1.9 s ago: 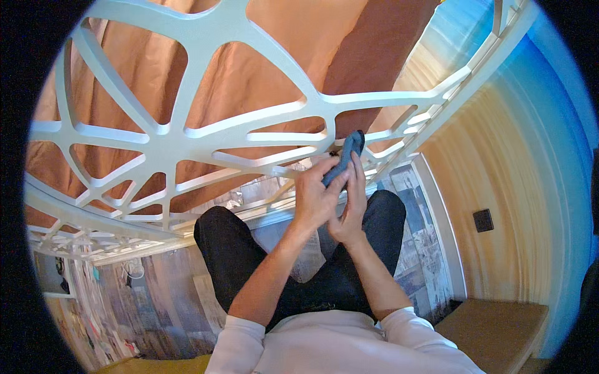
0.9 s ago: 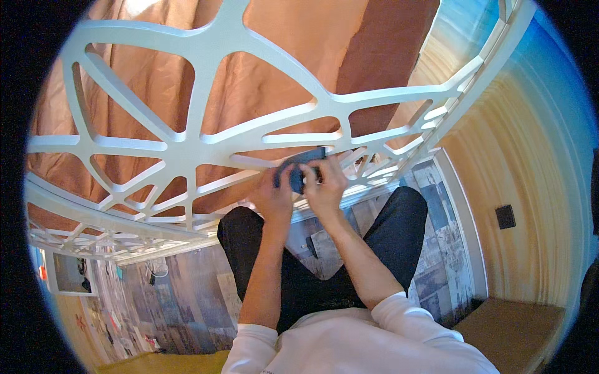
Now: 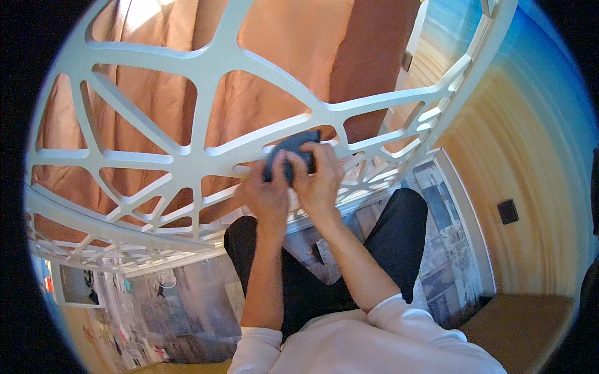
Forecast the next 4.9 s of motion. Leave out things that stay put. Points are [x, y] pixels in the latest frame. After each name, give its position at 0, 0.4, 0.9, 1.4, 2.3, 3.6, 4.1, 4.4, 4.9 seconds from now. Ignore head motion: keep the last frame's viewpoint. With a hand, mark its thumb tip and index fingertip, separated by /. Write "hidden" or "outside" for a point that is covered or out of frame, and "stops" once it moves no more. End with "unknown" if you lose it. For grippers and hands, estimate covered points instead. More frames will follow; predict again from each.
blue-gray cleaning cloth: [291, 152] [302, 155] [321, 152] [344, 145] [296, 145] [228, 167] [239, 182] [304, 172] [311, 180]
left hand: [281, 154]/[271, 157] [287, 157]/[283, 157] [314, 160]/[311, 164] [349, 162]/[343, 149] [294, 152]/[288, 149] [216, 180]/[214, 176] [233, 198]/[233, 197] [306, 194]/[301, 193] [310, 195]/[305, 193]
right hand: [292, 151]/[302, 145] [304, 173]/[317, 137] [329, 166]/[328, 137] [316, 175]/[315, 159] [311, 146]/[291, 140] [224, 176]/[223, 169] [247, 191]/[241, 167] [313, 189]/[306, 162] [318, 181]/[318, 166]

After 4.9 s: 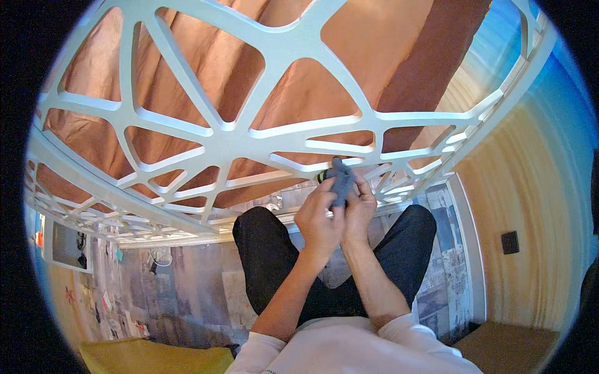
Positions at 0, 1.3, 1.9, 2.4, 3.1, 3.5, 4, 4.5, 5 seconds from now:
blue-gray cleaning cloth: [338, 181] [251, 150] [200, 155] [238, 158] [224, 169] [215, 179] [259, 169] [261, 172] [248, 188]
left hand: [336, 196]/[332, 193] [244, 166]/[250, 166] [206, 170]/[210, 168] [237, 156]/[227, 164] [227, 165]/[219, 165] [221, 192]/[216, 181] [264, 184]/[261, 168] [250, 168]/[251, 157] [237, 193]/[239, 201]
right hand: [344, 183]/[345, 169] [262, 153]/[252, 141] [210, 171]/[199, 156] [262, 193]/[265, 162] [289, 177]/[277, 164] [309, 185]/[301, 175] [307, 173]/[302, 157] [312, 176]/[302, 158] [315, 175]/[304, 159]

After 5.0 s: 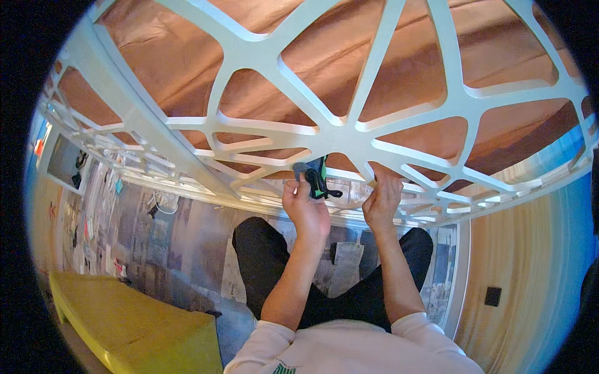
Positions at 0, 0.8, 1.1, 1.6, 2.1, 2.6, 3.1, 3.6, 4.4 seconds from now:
blue-gray cleaning cloth: [314, 176] [302, 175] [239, 160] [276, 159] [307, 160] [253, 160] [224, 147] [267, 143] [235, 149]
left hand: [300, 176]/[300, 185] [294, 198]/[293, 198] [245, 176]/[245, 168] [279, 178]/[279, 174] [303, 164]/[291, 182] [243, 162]/[233, 167] [238, 171]/[237, 166] [275, 160]/[270, 160] [239, 170]/[238, 173]
right hand: [377, 186]/[374, 168] [367, 184]/[375, 167] [356, 170]/[365, 160] [357, 173]/[367, 161] [356, 172]/[369, 159] [356, 172]/[371, 156] [308, 181]/[305, 171] [274, 190]/[277, 172] [270, 183]/[268, 172]

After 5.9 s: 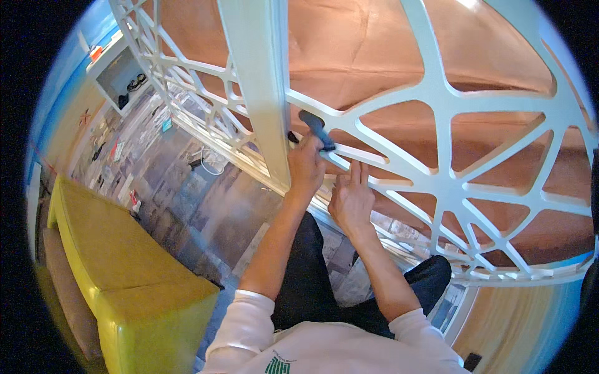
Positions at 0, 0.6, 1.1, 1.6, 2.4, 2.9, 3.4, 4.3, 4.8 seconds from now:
blue-gray cleaning cloth: [315, 129] [304, 132] [292, 117] [313, 118] [280, 95] [352, 95] [396, 21] outside [397, 117]
left hand: [318, 148]/[320, 147] [308, 153]/[307, 151] [282, 125]/[282, 121] [313, 136]/[311, 132] [283, 117]/[287, 105] [346, 114]/[348, 111] [390, 21]/[391, 16] [398, 27]/[415, 18] [389, 142]/[402, 138]
right hand: [338, 189]/[340, 177] [336, 149]/[326, 118] [337, 151]/[329, 135] [331, 156]/[331, 147] [344, 181]/[339, 165] [338, 181]/[334, 171] [341, 181]/[336, 173] [336, 187]/[330, 176] [374, 215]/[371, 202]

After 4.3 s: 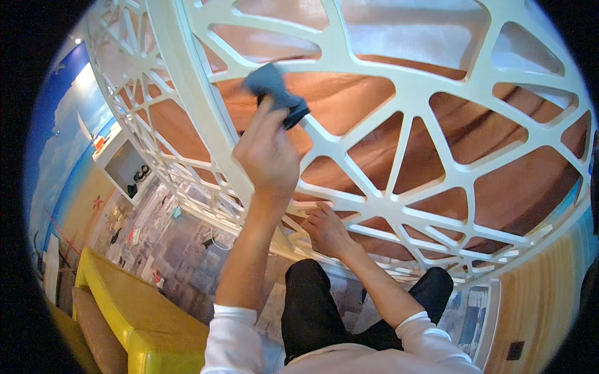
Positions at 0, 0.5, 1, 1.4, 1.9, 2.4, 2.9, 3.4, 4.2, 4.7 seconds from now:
blue-gray cleaning cloth: [275, 94] [323, 169] [355, 189] [332, 172] [311, 176] [337, 187] [303, 174] [356, 155] [377, 153] [362, 141]
left hand: [278, 120]/[283, 110] [325, 189]/[330, 182] [351, 208]/[355, 206] [319, 167]/[310, 169] [301, 191]/[304, 189] [331, 208]/[334, 202] [269, 168]/[273, 161] [319, 149]/[316, 151] stops
right hand: [312, 235]/[305, 227] [345, 248]/[338, 238] [347, 249]/[344, 242] [343, 255]/[341, 252] [344, 265]/[342, 261] [342, 209]/[351, 188] [305, 179]/[311, 164] [368, 168]/[374, 148] [387, 155]/[397, 145] [359, 148]/[381, 129]

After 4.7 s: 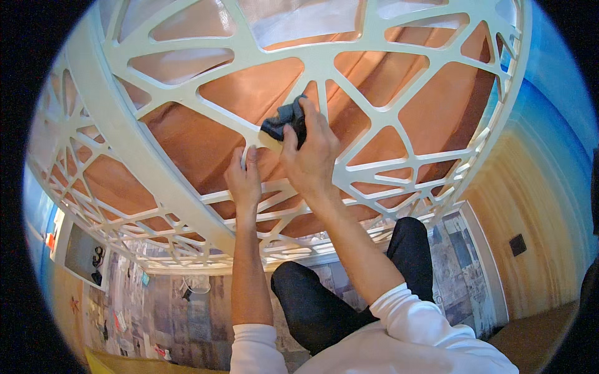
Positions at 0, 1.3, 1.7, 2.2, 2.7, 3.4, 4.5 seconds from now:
blue-gray cleaning cloth: [287, 122] [310, 73] [313, 151] [322, 104] [338, 151] [348, 146] [349, 147]
right hand: [287, 129]/[300, 106] [317, 75]/[329, 55] [319, 161]/[322, 149] [326, 104]/[334, 88] [353, 162]/[346, 139] [358, 154]/[354, 140] [360, 153]/[368, 147]

